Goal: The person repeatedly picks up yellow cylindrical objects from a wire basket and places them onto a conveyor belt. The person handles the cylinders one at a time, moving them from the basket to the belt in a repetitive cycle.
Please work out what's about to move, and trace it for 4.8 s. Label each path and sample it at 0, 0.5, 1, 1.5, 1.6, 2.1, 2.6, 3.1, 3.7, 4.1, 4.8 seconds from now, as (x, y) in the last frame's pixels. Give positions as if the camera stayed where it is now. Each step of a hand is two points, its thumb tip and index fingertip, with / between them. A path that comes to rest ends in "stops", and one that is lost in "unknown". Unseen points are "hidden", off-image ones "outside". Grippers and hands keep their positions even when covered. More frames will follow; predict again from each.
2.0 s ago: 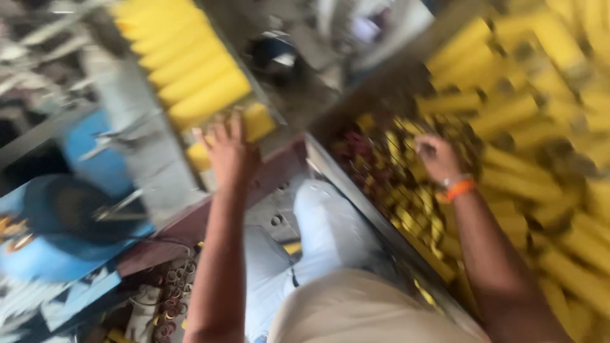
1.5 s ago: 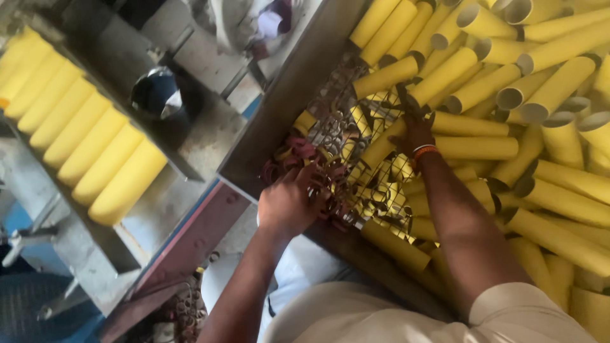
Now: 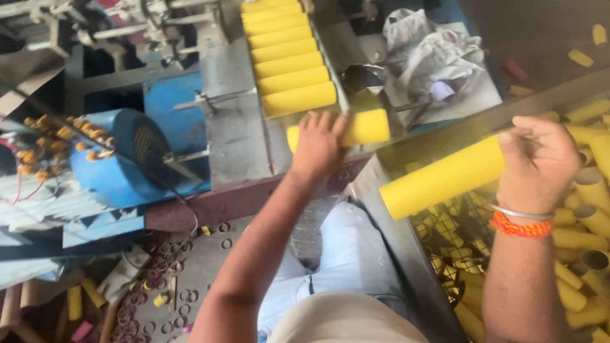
yellow cardboard tube: (341, 131) (308, 97) (308, 97) (308, 97) (308, 97) (308, 97) (308, 97) (308, 97) (308, 97) hidden hidden
yellow cardboard tube: (448, 174) (389, 163) (309, 138) (291, 75) stops
yellow cardboard tube: hidden hidden hidden hidden hidden hidden (482, 224) (366, 100) (294, 101) (288, 72) (288, 72)
yellow cardboard tube: hidden hidden hidden hidden hidden hidden (492, 253) (370, 129) (294, 126) (293, 99) (293, 99)
left hand: (350, 147)/(350, 110) (366, 161)/(355, 123) (320, 146)/(327, 115) (440, 221)/(452, 200) (439, 220)/(448, 199) (444, 212)/(446, 195) (453, 218)/(453, 198) (346, 150)/(320, 115) (375, 156)/(367, 109) (432, 199)/(432, 176) (429, 182)/(418, 176)
right hand: (500, 136)/(514, 125) (429, 126)/(440, 121) (463, 190)/(464, 186) (472, 257)/(479, 254) (464, 256)/(472, 247) (430, 256)/(437, 255) (513, 230)/(503, 224) (411, 115)/(403, 101) (476, 179)/(473, 174) (426, 229)/(437, 208) (489, 197)/(495, 184)

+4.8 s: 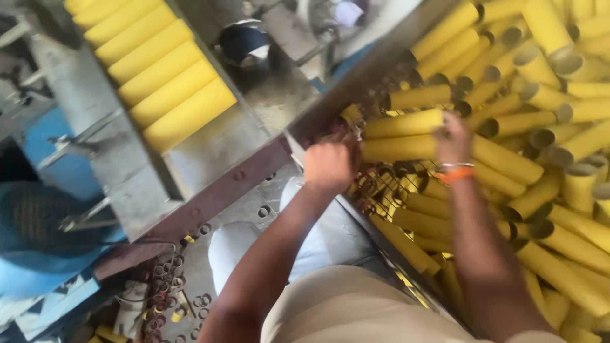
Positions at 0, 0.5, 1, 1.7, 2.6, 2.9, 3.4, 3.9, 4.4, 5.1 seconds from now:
yellow cardboard tube: (404, 123) (226, 108) (202, 122) (170, 92) (170, 92) (170, 92) (170, 92) (170, 92) (170, 92) hidden
yellow cardboard tube: (400, 149) (244, 141) (217, 144) (183, 113) (183, 113) (183, 113) (183, 113) (183, 113) (183, 113) hidden
yellow cardboard tube: hidden hidden hidden hidden (348, 99) (248, 134) (204, 128) (167, 109) stops
yellow cardboard tube: hidden hidden hidden hidden (365, 145) (252, 178) (221, 149) (180, 130) stops
left hand: (362, 147)/(351, 143) (265, 163)/(205, 92) (251, 165)/(213, 113) (372, 174)/(363, 151) (261, 203)/(262, 201) (205, 200)/(179, 189) (239, 164)/(195, 118) (365, 161)/(353, 138) (356, 159)/(344, 149) (363, 157)/(359, 148)
right hand: (438, 128)/(440, 112) (264, 94)/(251, 76) (378, 119)/(378, 111) (405, 199)/(411, 191) (425, 100)/(420, 87) (310, 119)/(304, 106) (314, 103)/(304, 98) (387, 135)/(392, 117) (383, 103)/(384, 98) (447, 116)/(450, 106)

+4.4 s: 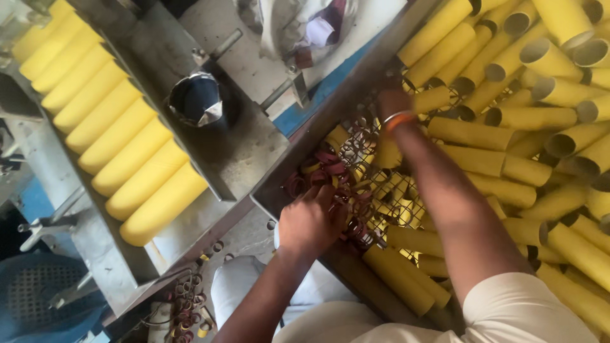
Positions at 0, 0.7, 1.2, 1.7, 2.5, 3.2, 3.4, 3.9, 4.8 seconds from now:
yellow cardboard tube: hidden (410, 133) (267, 194) (160, 207) (122, 195) stops
yellow cardboard tube: hidden (415, 163) (288, 240) (182, 235) (138, 220) stops
yellow cardboard tube: hidden hidden hidden hidden (466, 142) (385, 184) (381, 171) (278, 186) (169, 201)
yellow cardboard tube: hidden hidden hidden hidden (458, 165) (390, 212) (383, 222) (296, 228) (196, 219)
left hand: (346, 206)/(332, 194) (352, 206)/(348, 194) (249, 282)/(227, 271) (216, 228)/(154, 185) (344, 238)/(336, 204) (349, 249)/(342, 226) (325, 281)/(326, 271) (240, 304)/(244, 295) (216, 234)/(158, 191)
right hand: (380, 104)/(381, 98) (451, 128)/(453, 115) (350, 159)/(345, 130) (201, 172)/(190, 159) (488, 159)/(515, 141) (421, 176)/(424, 160) (451, 183)/(463, 147) (338, 179)/(338, 143) (300, 163)/(299, 151)

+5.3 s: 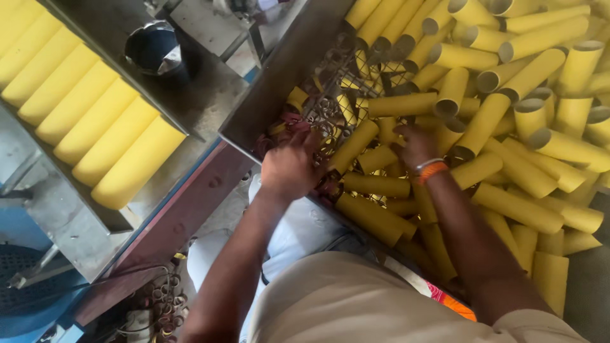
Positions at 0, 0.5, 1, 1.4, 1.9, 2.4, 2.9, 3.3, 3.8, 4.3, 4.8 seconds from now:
yellow cardboard tube: (353, 147) (348, 143) (339, 121) (227, 100) (115, 164) (127, 148) (96, 135) stops
yellow cardboard tube: (377, 158) (361, 158) (368, 132) (289, 109) (168, 171) (160, 164) (118, 156) stops
yellow cardboard tube: hidden hidden hidden hidden hidden hidden (455, 99) (454, 98) (451, 99) (449, 116) (367, 62)
left hand: (327, 166)/(312, 136) (326, 163)/(313, 145) (329, 159)/(318, 135) (246, 203)/(244, 202) (133, 219)/(94, 216) (179, 171)/(111, 139) (291, 172)/(271, 131) (335, 174)/(327, 147) (341, 166)/(333, 146) (340, 169)/(328, 156) (304, 192)/(288, 154)
right hand: (393, 143)/(399, 128) (371, 131)/(373, 113) (389, 87)/(385, 74) (338, 42)/(326, 22) (193, 92)/(179, 72) (160, 116)/(155, 109) (399, 147)/(399, 139) (433, 132)/(434, 115) (443, 116)/(441, 108) (444, 138)/(443, 124) (412, 91)/(433, 51)

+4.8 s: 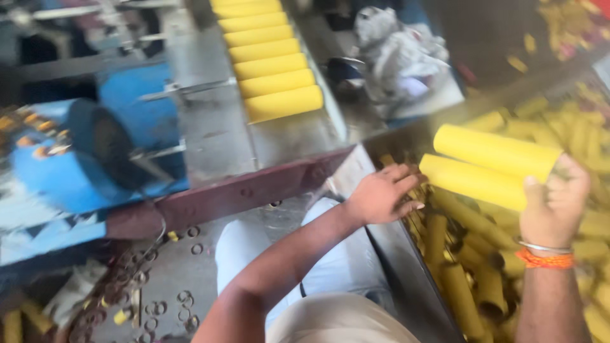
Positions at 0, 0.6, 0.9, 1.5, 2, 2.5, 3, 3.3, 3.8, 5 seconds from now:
yellow cardboard tube: (498, 152) (280, 116) (276, 94) (276, 94) (276, 94) (276, 94) (276, 94) hidden hidden hidden
yellow cardboard tube: (475, 182) (292, 137) (285, 136) (279, 104) (279, 104) (279, 104) (279, 104) (279, 104) (279, 104) hidden
yellow cardboard tube: hidden hidden hidden hidden hidden (493, 131) (318, 112) (282, 116) (287, 87) (287, 87)
yellow cardboard tube: hidden hidden hidden hidden hidden (482, 166) (310, 148) (290, 140) (304, 106) (304, 106)
left hand: (423, 208)/(425, 176) (287, 163)/(275, 107) (340, 160)/(328, 110) (420, 204)/(420, 183) (425, 200)/(423, 182) (420, 223)/(425, 202) (331, 190)/(311, 159) (308, 158)/(291, 100) (401, 185)/(400, 147) (412, 200)/(403, 183)
right hand: (525, 184)/(553, 165) (341, 123)/(342, 115) (461, 201)/(463, 196) (399, 229)/(393, 217) (411, 228)/(406, 220) (542, 165)/(557, 145) (364, 110)/(364, 90) (329, 112)/(327, 104) (436, 216)/(436, 213) (432, 219)/(432, 220)

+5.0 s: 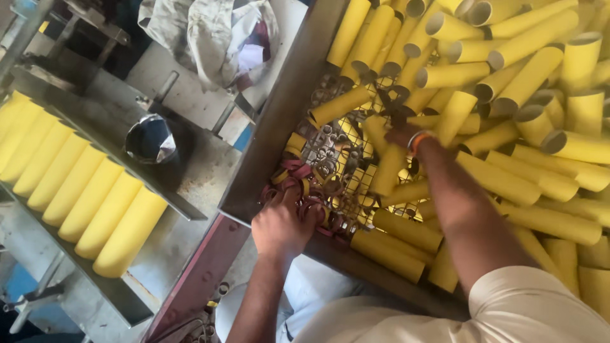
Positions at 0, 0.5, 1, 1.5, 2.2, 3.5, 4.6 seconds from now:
yellow cardboard tube: hidden (378, 222) (274, 215) (147, 238) (113, 224) stops
yellow cardboard tube: hidden hidden hidden hidden (350, 134) (121, 240) (110, 225)
yellow cardboard tube: hidden hidden hidden hidden hidden (152, 263) (130, 239)
left hand: (316, 206)/(298, 194) (321, 213)/(306, 191) (298, 232)/(249, 197) (176, 239)/(125, 226) (312, 210)/(298, 199) (200, 244)/(107, 225) (323, 225)/(308, 195)
right hand: (387, 139)/(390, 136) (380, 200)/(375, 192) (280, 214)/(269, 173) (347, 158)/(350, 144) (378, 108)/(392, 94) (161, 198)/(143, 185) (394, 136)/(391, 106)

